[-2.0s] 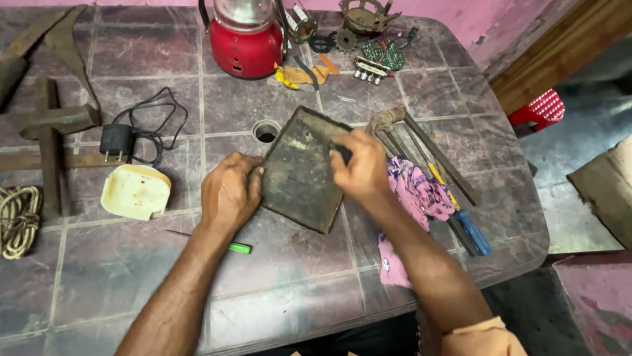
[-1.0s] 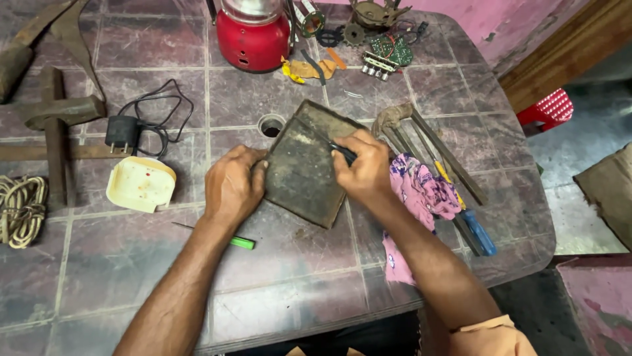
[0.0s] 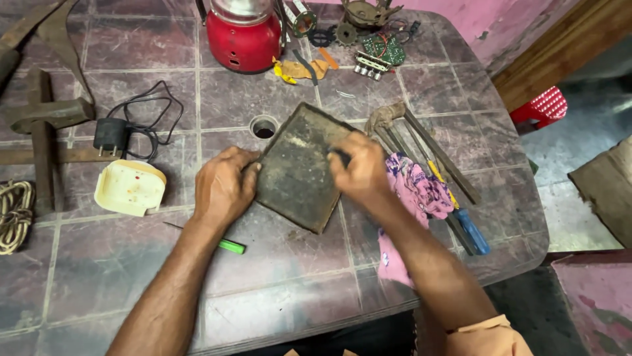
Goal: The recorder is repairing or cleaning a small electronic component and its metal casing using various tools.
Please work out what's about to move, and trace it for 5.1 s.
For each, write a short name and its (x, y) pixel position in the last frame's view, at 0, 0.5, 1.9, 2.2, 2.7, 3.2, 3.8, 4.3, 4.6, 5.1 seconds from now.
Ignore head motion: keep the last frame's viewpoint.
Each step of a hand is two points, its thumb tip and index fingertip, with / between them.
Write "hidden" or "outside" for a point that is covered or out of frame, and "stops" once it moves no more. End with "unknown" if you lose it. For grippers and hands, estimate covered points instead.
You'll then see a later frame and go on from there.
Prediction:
black-handled screwdriver: (337, 152) (336, 147) (333, 147) (338, 155) (344, 150) (310, 166) (331, 148) (343, 149) (315, 168) (324, 156)
right hand: (334, 156)/(332, 142) (338, 151)/(333, 135) (328, 157)/(328, 144) (327, 164)/(323, 154) (340, 154)/(340, 139) (318, 175)/(315, 157) (327, 155)/(326, 140) (346, 160)/(343, 144) (319, 172)/(317, 156) (323, 164)/(323, 152)

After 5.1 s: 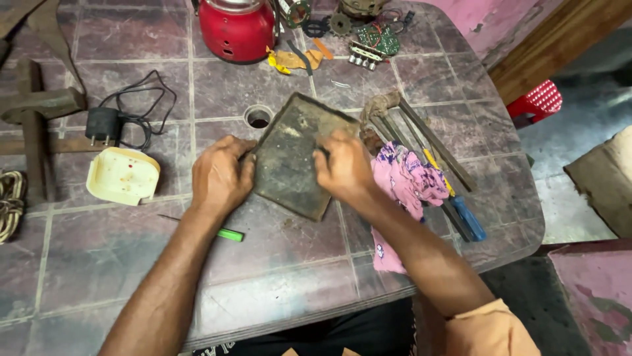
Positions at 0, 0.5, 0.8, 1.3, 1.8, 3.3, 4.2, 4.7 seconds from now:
rusty rectangular metal casing: (301, 155) (301, 150) (303, 154) (303, 155) (301, 158) (301, 160) (308, 166) (307, 170)
black-handled screwdriver: (320, 149) (312, 153) (322, 152) (329, 144) (336, 137) (361, 142) (363, 150) (363, 150)
small green-handled screwdriver: (229, 234) (229, 234) (229, 234) (229, 234) (229, 234) (240, 225) (324, 139) (318, 110)
left hand: (250, 158)/(253, 142) (251, 155)/(253, 141) (253, 157)/(256, 143) (252, 157)/(256, 142) (251, 159)/(254, 144) (234, 236)/(242, 214) (259, 191)/(252, 169) (263, 179)/(259, 160)
right hand: (318, 157)/(318, 146) (312, 156)/(316, 144) (322, 159)/(319, 146) (319, 160)/(308, 149) (335, 142)/(329, 129) (341, 142)/(347, 130) (309, 142)/(311, 134) (287, 134)/(291, 129)

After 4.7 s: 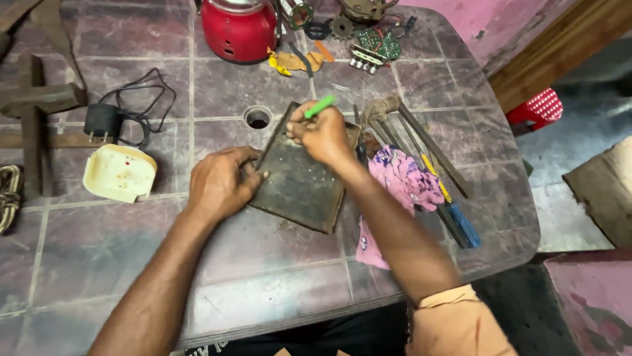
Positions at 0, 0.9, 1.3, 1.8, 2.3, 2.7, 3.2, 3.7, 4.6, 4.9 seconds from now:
small green-handled screwdriver: (318, 108) (312, 147) (314, 134) (314, 131) (319, 128) (318, 122) (300, 117) (307, 115) (291, 149) (310, 139)
right hand: (287, 132)/(291, 127) (284, 150)/(285, 147) (285, 143)/(285, 139) (287, 137)/(287, 135) (287, 138)/(287, 137) (284, 138)/(286, 137) (279, 137)/(283, 132) (280, 138)/(283, 136) (281, 146)/(282, 144) (287, 145)/(284, 136)

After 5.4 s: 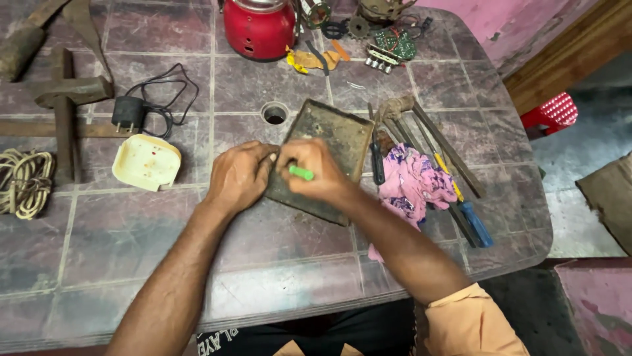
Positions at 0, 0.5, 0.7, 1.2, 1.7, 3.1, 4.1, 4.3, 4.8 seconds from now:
small green-handled screwdriver: (300, 172) (312, 160) (303, 180) (349, 120) (355, 114) (354, 175) (339, 179) (331, 191) (343, 173)
left hand: (270, 159)/(276, 150) (271, 159)/(279, 148) (270, 159)/(277, 147) (289, 162)/(289, 146) (289, 160)/(286, 157) (281, 171)/(283, 149) (279, 170)/(283, 149) stops
right hand: (287, 165)/(285, 161) (286, 177)/(281, 175) (285, 185)/(279, 183) (310, 142)/(308, 138) (313, 143)/(315, 140) (343, 175)/(327, 163) (319, 183)/(309, 172) (311, 186)/(302, 177) (317, 180)/(313, 170)

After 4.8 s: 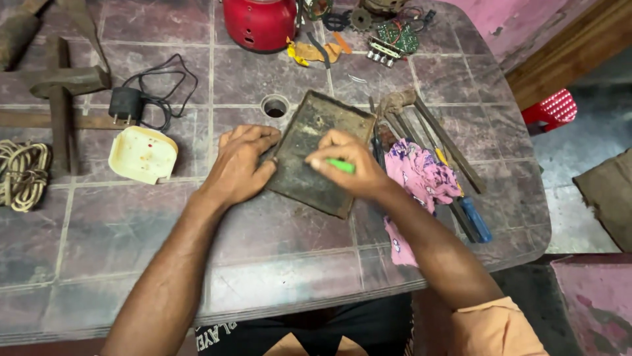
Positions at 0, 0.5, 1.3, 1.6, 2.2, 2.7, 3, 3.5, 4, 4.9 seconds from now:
small green-handled screwdriver: (339, 165) (313, 182) (336, 145) (344, 145) (328, 149) (316, 178) (322, 168) (345, 160) (351, 151) (324, 165)
right hand: (313, 172)/(309, 162) (308, 184)/(297, 163) (330, 152)/(323, 139) (336, 146)/(332, 128) (324, 151)/(316, 140) (310, 176)/(302, 168) (319, 166)/(312, 157) (342, 164)/(333, 156) (349, 163)/(337, 156) (323, 168)/(313, 161)

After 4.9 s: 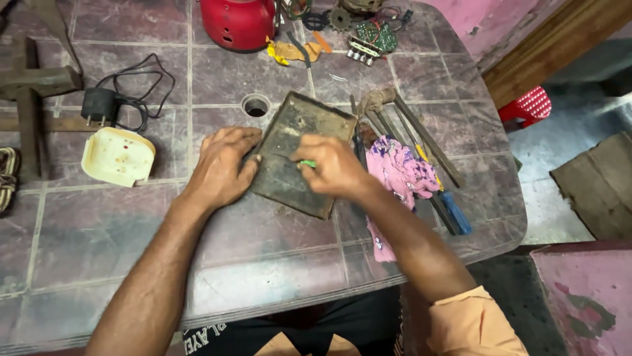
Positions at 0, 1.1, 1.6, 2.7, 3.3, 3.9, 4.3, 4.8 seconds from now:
rusty rectangular metal casing: (302, 154) (300, 153) (292, 163) (229, 91) (234, 74) stops
black-handled screwdriver: (357, 138) (360, 132) (363, 125) (294, 152) (313, 140) (313, 141) (315, 139) (311, 145)
small green-handled screwdriver: (307, 163) (361, 212) stops
left hand: (255, 162)/(259, 138) (253, 161)/(256, 137) (238, 156)/(240, 138) (254, 130)/(234, 114) (229, 124)/(219, 106) (235, 131)/(227, 122) stops
right hand: (307, 166)/(296, 159) (360, 153)/(367, 134) (369, 133)/(364, 114) (298, 163)/(296, 151) (320, 148)/(315, 136) (316, 153)/(306, 143) (317, 145)/(314, 132) (309, 156)/(303, 142)

